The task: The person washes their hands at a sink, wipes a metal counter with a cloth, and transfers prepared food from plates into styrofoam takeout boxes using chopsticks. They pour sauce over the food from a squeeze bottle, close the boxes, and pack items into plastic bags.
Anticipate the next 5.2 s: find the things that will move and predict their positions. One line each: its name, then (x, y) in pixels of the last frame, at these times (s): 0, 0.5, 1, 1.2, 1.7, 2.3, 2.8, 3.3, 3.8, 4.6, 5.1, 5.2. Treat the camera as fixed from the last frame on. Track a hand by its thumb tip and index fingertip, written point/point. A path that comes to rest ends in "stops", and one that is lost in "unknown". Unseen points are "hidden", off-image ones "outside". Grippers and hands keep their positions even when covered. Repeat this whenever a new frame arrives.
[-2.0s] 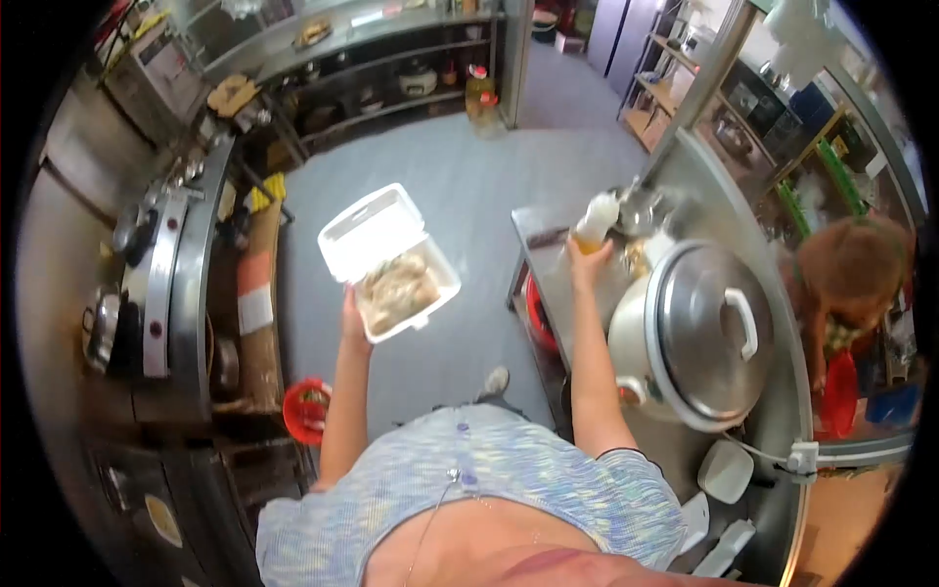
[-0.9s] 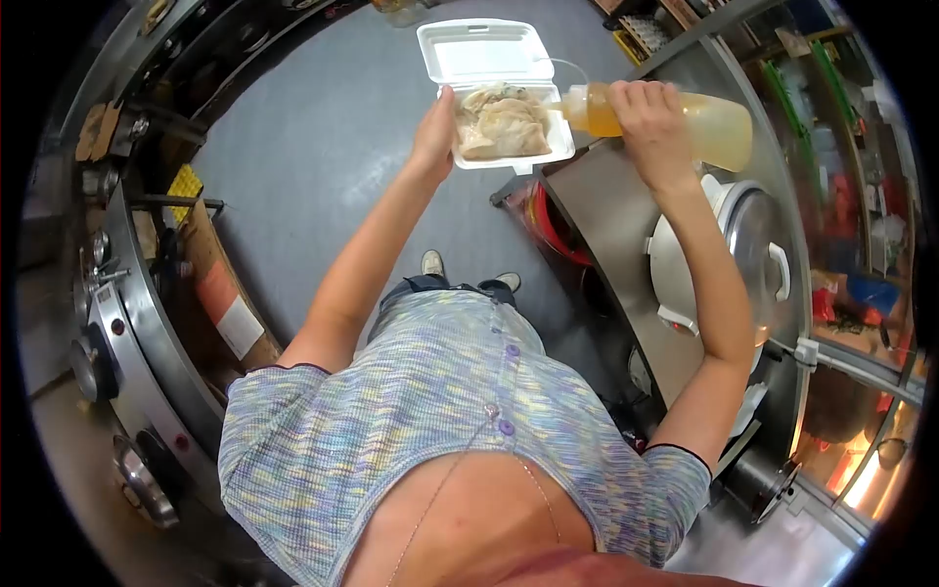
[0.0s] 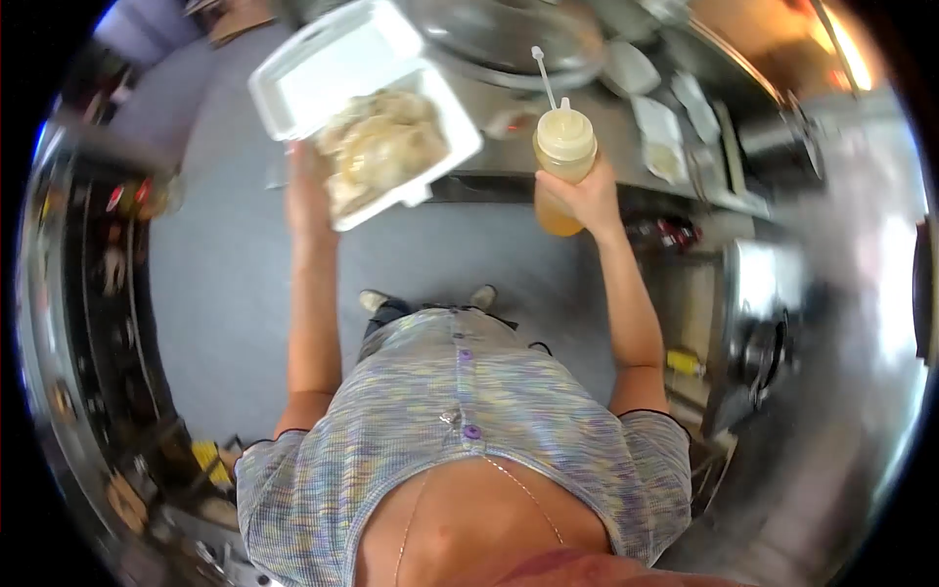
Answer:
white styrofoam takeout box of food: (367, 117) (534, 145) (593, 77) (643, 84) (664, 167) (524, 261) (374, 205) (520, 75) (708, 165) (751, 307) (691, 201) (662, 167)
squeeze bottle of yellow oil: (563, 169) (727, 241) (729, 199) (735, 199) (723, 188) (585, 154) (439, 71) stops
left hand: (295, 145)/(321, 130) (487, 161)/(460, 154) (576, 90)/(528, 85) (637, 108)/(590, 89) (658, 200)/(616, 190) (515, 327)/(490, 297) (362, 273)/(359, 248) (466, 114)/(460, 91) (706, 184)/(681, 126) (752, 296)/(758, 280) (688, 194)/(669, 182) (662, 166)/(638, 159)
right hand: (543, 177)/(565, 135) (716, 234)/(727, 223) (720, 185)/(720, 180) (725, 186)/(725, 182) (720, 182)/(720, 163) (581, 161)/(571, 130) (427, 76)/(444, 51) (574, 96)/(533, 86) (714, 173)/(692, 149) (750, 317)/(753, 305) (716, 223)/(703, 217) (704, 213)/(691, 211)

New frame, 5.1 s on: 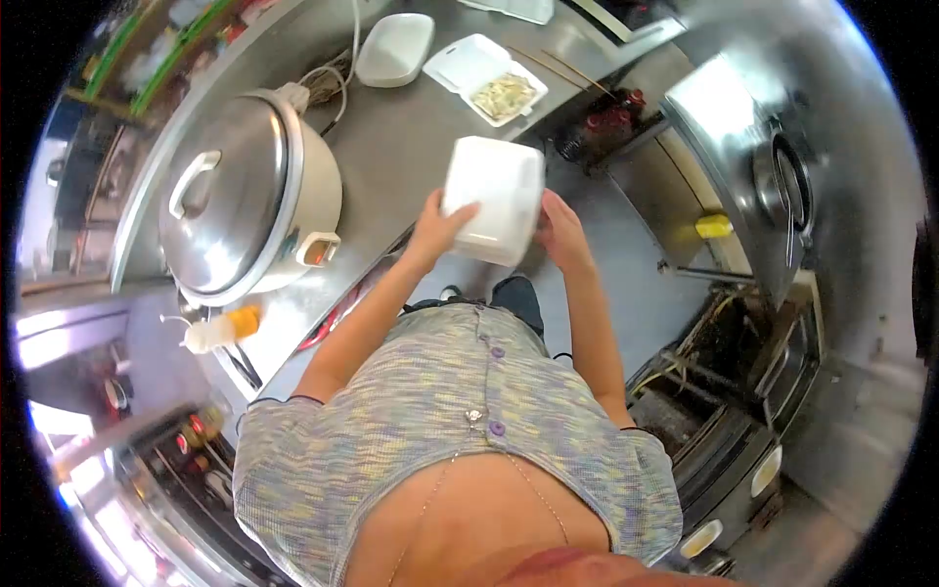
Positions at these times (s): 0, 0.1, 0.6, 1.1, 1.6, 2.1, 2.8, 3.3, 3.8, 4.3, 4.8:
white styrofoam takeout box of food: (493, 200) (433, 182) (385, 177) (385, 177) (385, 177) (401, 203) (386, 330) (293, 488) (232, 519) (196, 529) (173, 529)
white styrofoam takeout box of food: (487, 82) (487, 82) (487, 82) (509, 96) (487, 109) (381, 162) (363, 337) (275, 489) (223, 526) (190, 533) (169, 532)
left hand: (474, 206)/(453, 197) (426, 190)/(407, 196) (433, 84)/(431, 100) (512, 98)/(481, 76) (496, 108)/(452, 126) (378, 163)/(355, 175) (365, 372)/(367, 364) (290, 508)/(288, 501) (238, 534)/(238, 530) (199, 544)/(199, 539) (173, 543)/(174, 534)
right hand: (550, 197)/(535, 191) (539, 173)/(528, 175) (537, 108)/(529, 114) (541, 94)/(530, 99) (513, 96)/(505, 101) (405, 147)/(405, 148) (354, 328)/(351, 322) (262, 498)/(266, 489) (207, 533)/(211, 526) (180, 535)/(182, 529) (162, 531)/(165, 528)

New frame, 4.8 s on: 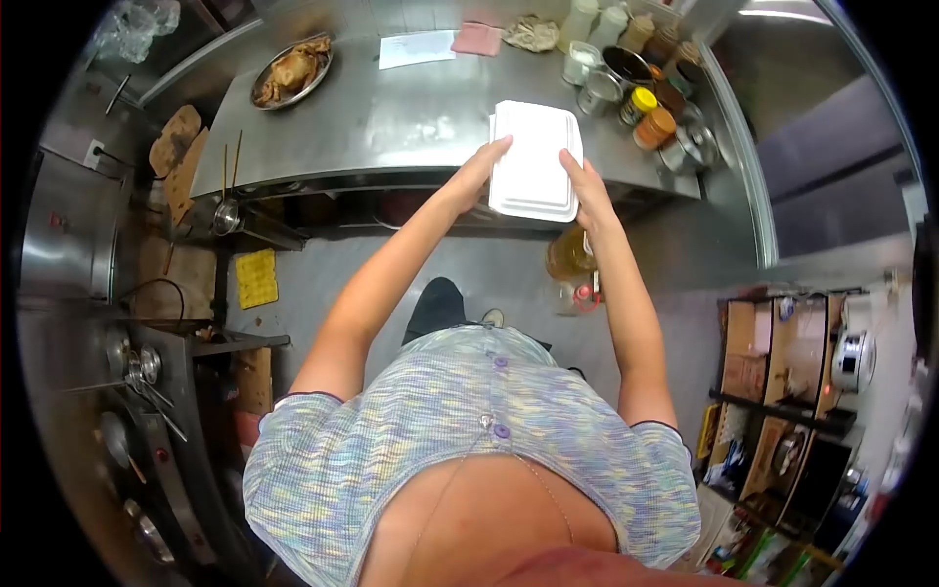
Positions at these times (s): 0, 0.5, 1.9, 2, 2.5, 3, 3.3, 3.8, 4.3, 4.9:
white styrofoam takeout box of food: (528, 173) (521, 110) stops
white styrofoam takeout box of food: (536, 158) (523, 96) stops
red-wrapped disposable chopsticks: hidden hidden hidden hidden outside outside (531, 13) (476, 73) (467, 111) (467, 111)
left hand: (500, 137)/(515, 147) (514, 64)/(514, 74) (507, 76)/(496, 86) (507, 74)/(495, 84) (490, 68)/(480, 74) (462, 12)/(459, 18) outside/(524, 2) (480, 55)/(480, 65) (473, 67)/(470, 62) (617, 426)/(628, 418)
right hand: (563, 153)/(554, 151) (547, 88)/(538, 96) outside outside outside outside (535, 11)/(524, 23) (522, 84)/(523, 85) (536, 330)/(543, 334) (445, 521)/(448, 518)

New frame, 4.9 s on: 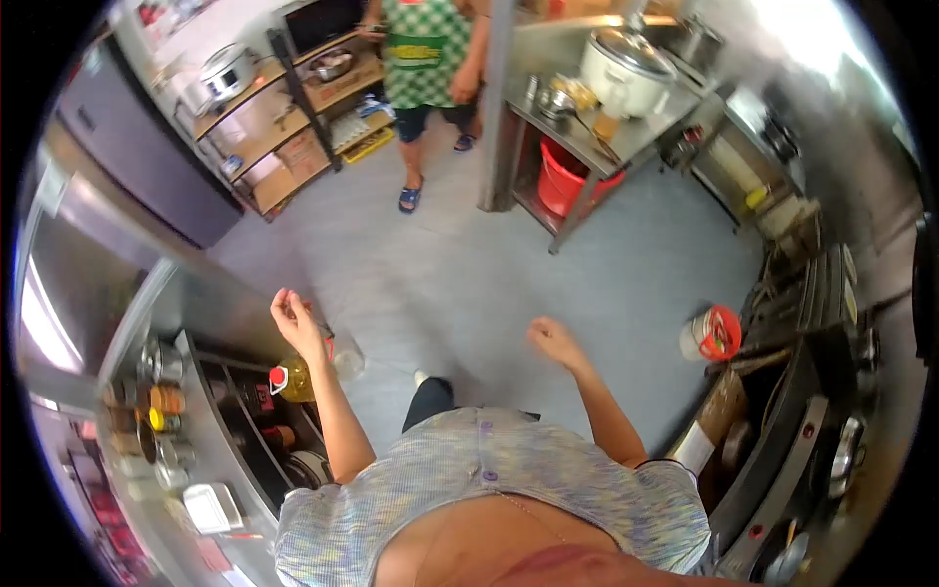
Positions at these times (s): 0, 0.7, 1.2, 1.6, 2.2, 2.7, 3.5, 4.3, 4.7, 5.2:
clear plastic bag with handles: hidden hidden hidden hidden hidden hidden outside (715, 125) (701, 119) (653, 103)
small clear plastic bag: hidden hidden hidden hidden hidden hidden hidden (732, 113) (740, 135) (731, 126)
left hand: (293, 296)/(286, 290) (624, 111)/(625, 113) (694, 60)/(693, 62) (681, 59)/(679, 61) outside outside outside (732, 111)/(730, 113) (705, 101)/(704, 106) (656, 85)/(650, 82)
right hand: (530, 330)/(530, 327) (643, 306)/(635, 309) (729, 257)/(724, 259) (712, 213)/(707, 218) (725, 168)/(723, 173) (720, 142)/(718, 145) (706, 130)/(707, 135) (733, 110)/(729, 101) (739, 125)/(736, 126) (731, 121)/(727, 121)

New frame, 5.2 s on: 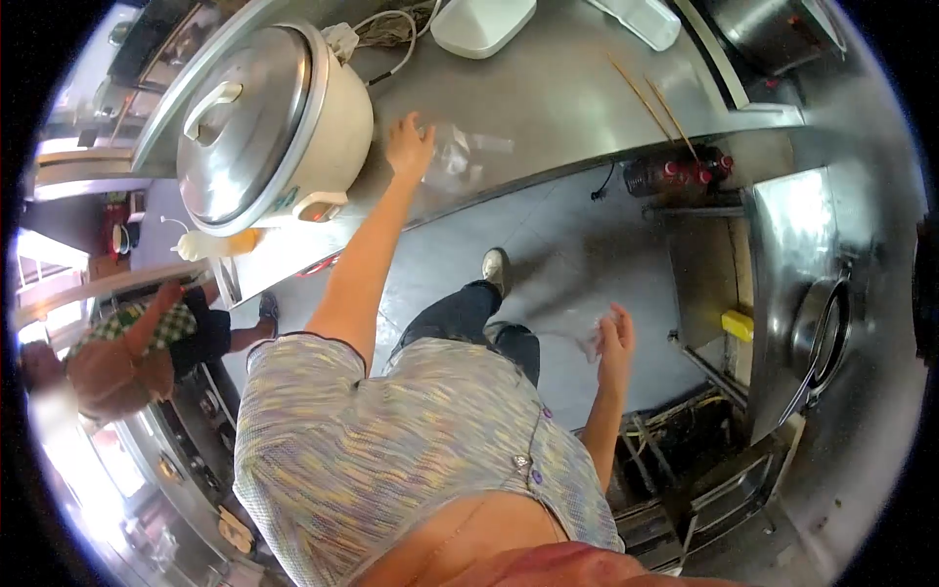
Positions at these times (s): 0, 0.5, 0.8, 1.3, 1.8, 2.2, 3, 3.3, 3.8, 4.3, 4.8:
small clear plastic bag: (581, 338) (608, 263) (608, 243) (520, 219) (502, 236) (500, 232) (492, 248) (490, 255) (490, 250) (491, 245) (492, 240)
round metal pot lid: hidden hidden hidden (567, 119) (558, 102) (612, 104) (416, 181) (411, 181) (417, 188) stops
left hand: (429, 127)/(417, 116) (421, 146)/(410, 141) (601, 253)/(590, 239) (507, 214)/(502, 215) (492, 236)/(488, 236) (490, 233)/(486, 231) (485, 247)/(482, 249) (483, 254)/(479, 256) (482, 249)/(478, 252) (482, 241)/(479, 242) (484, 240)/(481, 240)
right hand: (607, 322)/(610, 308) (627, 239)/(619, 234) (620, 215)/(610, 220) (598, 111)/(603, 101) (548, 105)/(548, 86) (571, 76)/(579, 59) (412, 178)/(407, 171) (396, 182)/(394, 174) (414, 194)/(405, 182) (522, 160)/(524, 144) (528, 160)/(526, 149)

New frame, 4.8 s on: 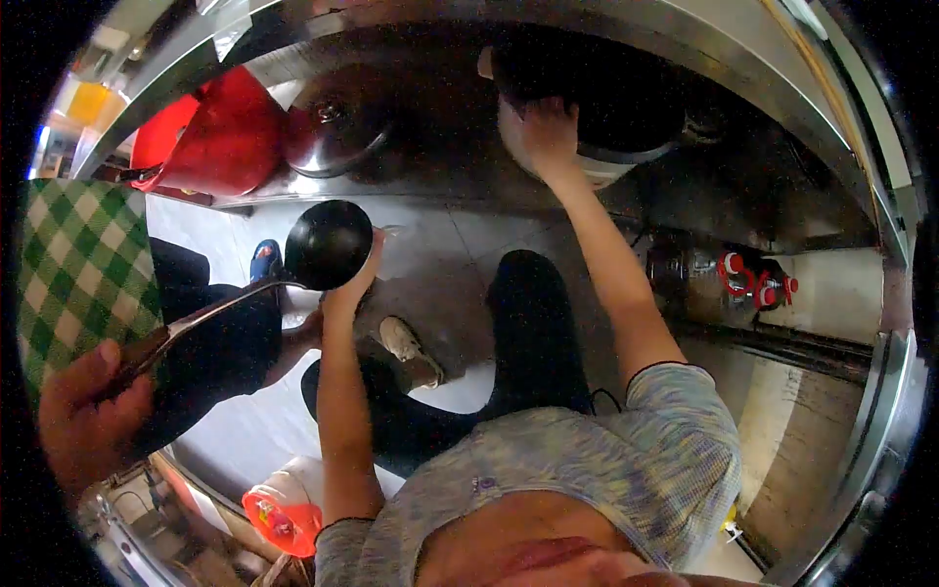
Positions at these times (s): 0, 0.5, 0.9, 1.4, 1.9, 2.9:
small clear plastic bag: (393, 247) (412, 247) (437, 224) (427, 241) (403, 226) (419, 239)
metal ladle with wooden handle: (235, 301) (235, 301) (235, 301) (304, 324) (644, 242) (659, 120)
white rice cooker with dark inner pot: (590, 110) (571, 111) stops
left hand: (378, 239)/(373, 237) (390, 236)/(384, 230) (386, 226)/(376, 202) (396, 229)/(397, 226) (404, 227)/(400, 223) (412, 212)/(401, 211)
right hand: (519, 117)/(523, 96) (423, 226)/(439, 198) (454, 217)/(458, 211) (217, 386)/(189, 360) (692, 282)/(686, 252) (646, 117)/(647, 111)

